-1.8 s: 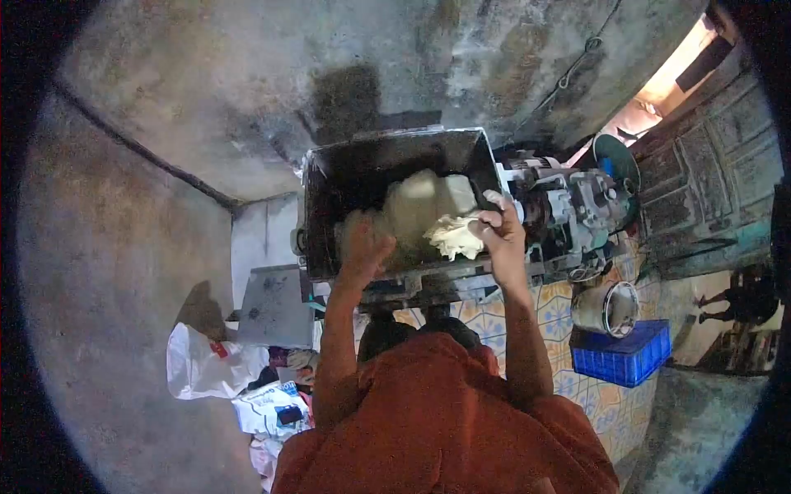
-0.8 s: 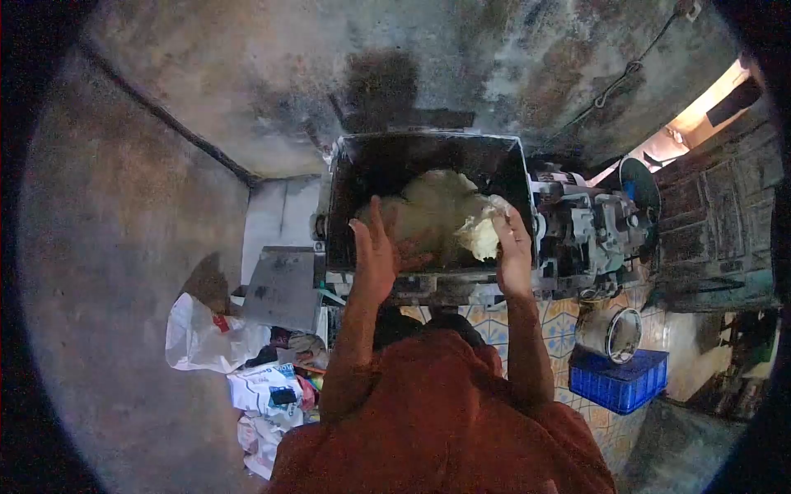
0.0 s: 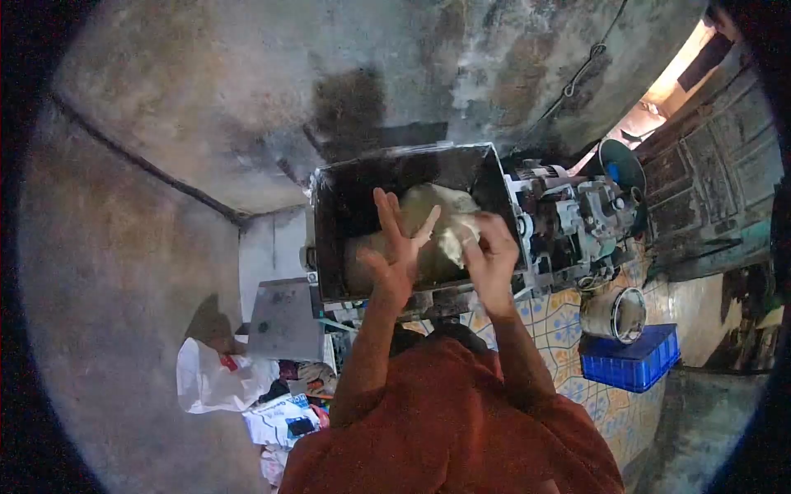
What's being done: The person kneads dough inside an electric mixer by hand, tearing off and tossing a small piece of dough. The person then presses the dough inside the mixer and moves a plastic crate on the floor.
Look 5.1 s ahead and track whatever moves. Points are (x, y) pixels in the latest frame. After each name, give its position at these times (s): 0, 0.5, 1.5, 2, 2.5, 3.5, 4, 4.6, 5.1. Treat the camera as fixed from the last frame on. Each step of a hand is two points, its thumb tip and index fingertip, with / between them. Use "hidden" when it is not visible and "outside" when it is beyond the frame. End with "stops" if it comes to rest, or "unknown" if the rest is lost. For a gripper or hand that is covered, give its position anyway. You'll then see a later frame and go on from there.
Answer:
small piece of pale dough: (457, 240) (471, 235) (451, 226) (486, 217) hidden hidden hidden hidden hidden
large mass of dough: (423, 222) (423, 222) (423, 222) (423, 222) (386, 232) stops
left hand: (344, 253)/(379, 186) (317, 227)/(374, 175) (318, 239)/(388, 185) (331, 243)/(318, 229) (330, 256)/(311, 256) (326, 258)/(309, 256) stops
right hand: (461, 230)/(462, 214) (471, 229)/(474, 213) (449, 224)/(449, 209) (500, 201)/(502, 189) (439, 221)/(439, 195) (453, 196)/(455, 176) (456, 185)/(443, 195) (407, 204)/(404, 184) (420, 237)/(417, 222)

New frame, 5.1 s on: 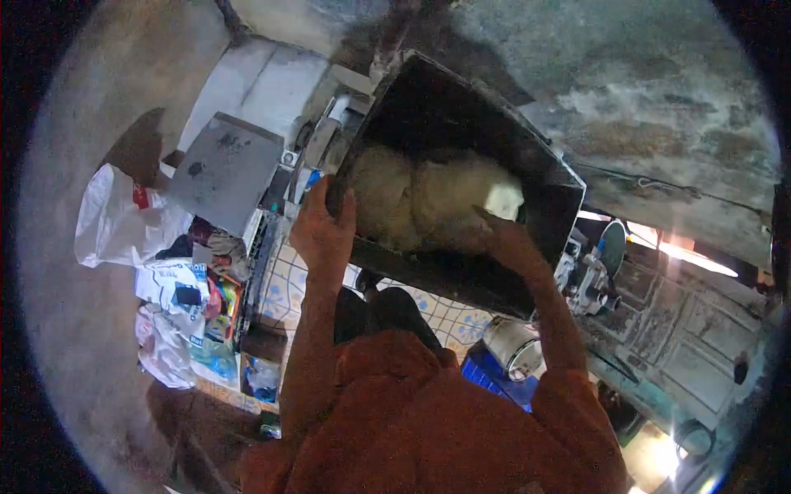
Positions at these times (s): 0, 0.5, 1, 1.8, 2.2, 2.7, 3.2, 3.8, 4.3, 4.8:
left hand: (346, 191)/(328, 174) (349, 189)/(327, 177) (351, 191)/(331, 178) (352, 191)/(328, 176) (456, 302)/(455, 265) (478, 320)/(492, 310) (484, 315)/(490, 299) (519, 328)/(521, 316) (528, 338)/(530, 322) (516, 306)/(509, 294)
right hand: (473, 232)/(477, 208) (467, 215)/(471, 189) (553, 222)/(529, 228) (551, 250)/(537, 220) (489, 274)/(498, 238) (499, 306)/(511, 266) (585, 310)/(566, 276) unknown

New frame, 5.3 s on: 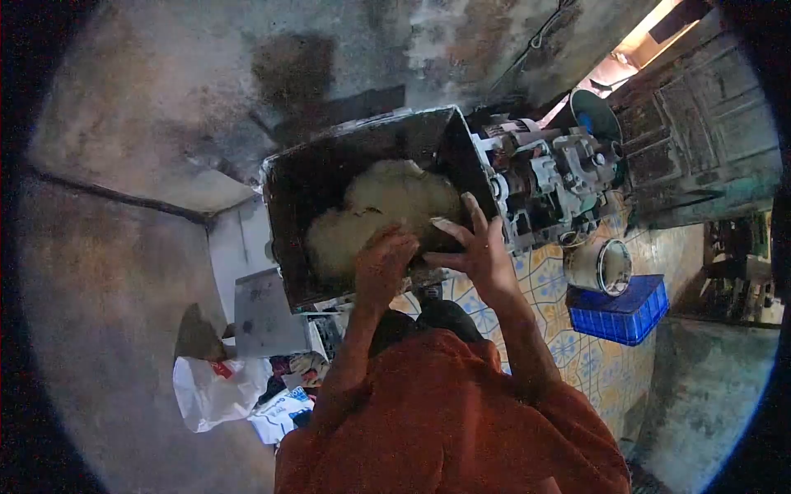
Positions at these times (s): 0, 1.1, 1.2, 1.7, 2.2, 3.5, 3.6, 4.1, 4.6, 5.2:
left hand: (412, 243)/(411, 234) (421, 257)/(422, 241) (419, 256)/(418, 243) (401, 247)/(397, 234) (392, 242)/(387, 234) (423, 257)/(422, 237) (414, 253)/(410, 237) (413, 250)/(411, 237) (394, 233)/(393, 225) (399, 244)/(409, 232)
right hand: (505, 212)/(470, 193) (472, 217)/(438, 207) (460, 234)/(435, 204) (475, 213)/(443, 202) (451, 227)/(431, 201) (453, 223)/(414, 241) (452, 233)/(410, 243) (460, 231)/(412, 244) (420, 252)/(423, 219) (425, 237)/(424, 224)

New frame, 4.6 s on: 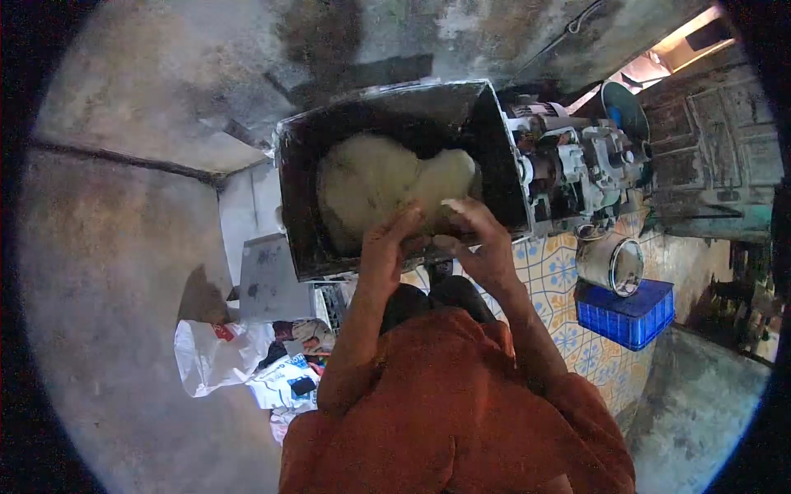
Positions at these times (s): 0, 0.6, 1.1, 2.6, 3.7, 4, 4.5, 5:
left hand: (414, 210)/(414, 201) (420, 225)/(431, 211) (430, 228)/(381, 174) (314, 227)/(293, 218) (311, 228)/(290, 220) (314, 227)/(291, 219) (304, 226)/(292, 226) (300, 226)/(279, 239)
right hand: (442, 235)/(448, 199) (448, 218)/(449, 204) (436, 226)/(431, 225) (432, 203)/(411, 192) (448, 178)/(447, 157) (524, 168)/(532, 152) (514, 182)/(527, 168) (509, 182)/(522, 169)

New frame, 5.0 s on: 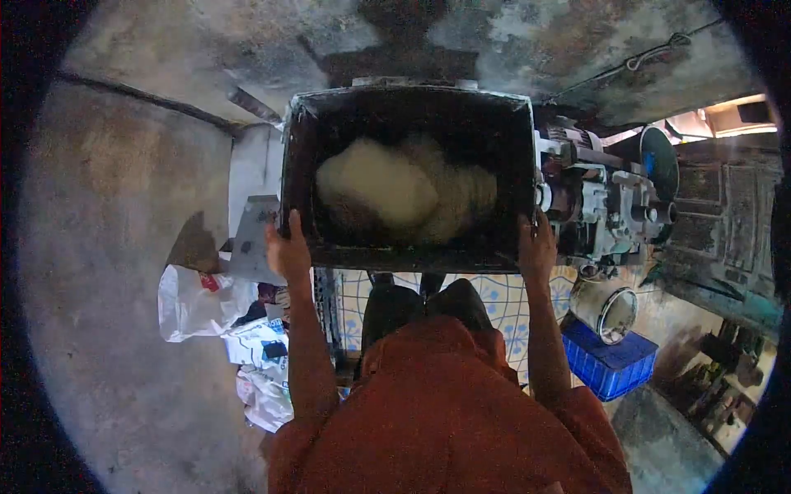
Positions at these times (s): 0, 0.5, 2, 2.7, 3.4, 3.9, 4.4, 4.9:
left hand: (294, 211)/(272, 217) (298, 211)/(283, 217) (288, 213)/(282, 215) (299, 215)/(279, 212) (301, 215)/(281, 210) (301, 215)/(280, 210) (300, 216)/(282, 209) (270, 205)/(255, 219)
right hand: (522, 216)/(539, 204) (521, 216)/(539, 205) (533, 218)/(540, 210) (520, 223)/(526, 229) (520, 217)/(532, 225) (519, 217)/(534, 229) (519, 222)/(530, 236) (524, 217)/(529, 229)

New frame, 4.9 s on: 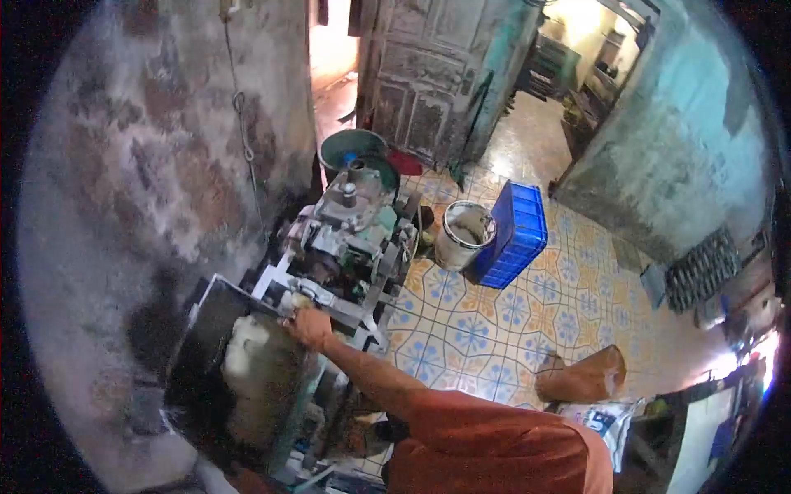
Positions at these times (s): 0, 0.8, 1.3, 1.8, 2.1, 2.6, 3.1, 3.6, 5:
left hand: (240, 484)/outside (228, 458)/(226, 468) stops

